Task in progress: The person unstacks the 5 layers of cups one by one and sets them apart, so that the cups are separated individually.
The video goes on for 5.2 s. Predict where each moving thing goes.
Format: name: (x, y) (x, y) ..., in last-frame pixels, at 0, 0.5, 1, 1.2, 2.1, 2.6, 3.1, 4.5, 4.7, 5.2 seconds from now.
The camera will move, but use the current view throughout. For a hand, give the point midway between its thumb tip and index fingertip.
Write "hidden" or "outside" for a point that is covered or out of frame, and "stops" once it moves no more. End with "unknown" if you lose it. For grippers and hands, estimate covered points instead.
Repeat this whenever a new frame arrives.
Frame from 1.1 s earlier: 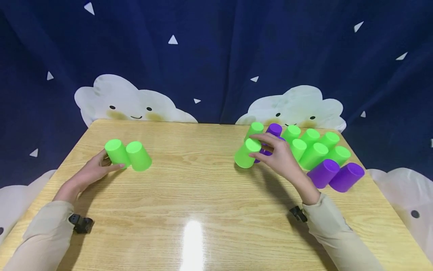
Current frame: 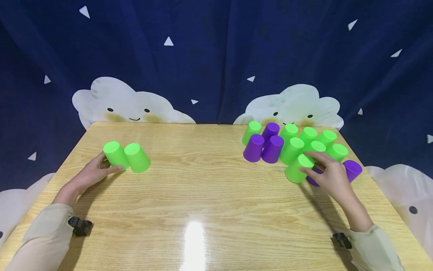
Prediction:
green plastic cup: (137, 158) (137, 158) (137, 158) (137, 158) (137, 158) (137, 158) (136, 158) (165, 152) (183, 152) (230, 156)
right hand: (303, 162) (304, 162) (306, 161) (308, 156) (208, 141) (153, 144) (134, 149) (166, 144) (185, 144) (235, 149)

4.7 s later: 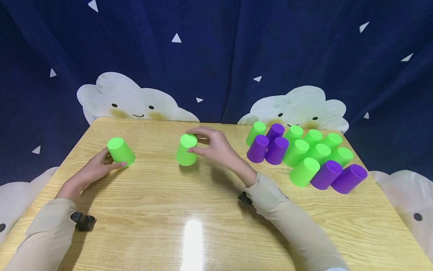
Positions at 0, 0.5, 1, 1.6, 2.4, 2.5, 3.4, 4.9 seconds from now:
green plastic cup: (187, 151) (234, 156) (269, 164) (282, 171) stops
green plastic cup: (121, 152) (121, 152) (121, 152) (121, 152) (122, 151) (124, 148) (219, 153) (262, 170)
right hand: (190, 142) (239, 149) (275, 157) (288, 164) stops

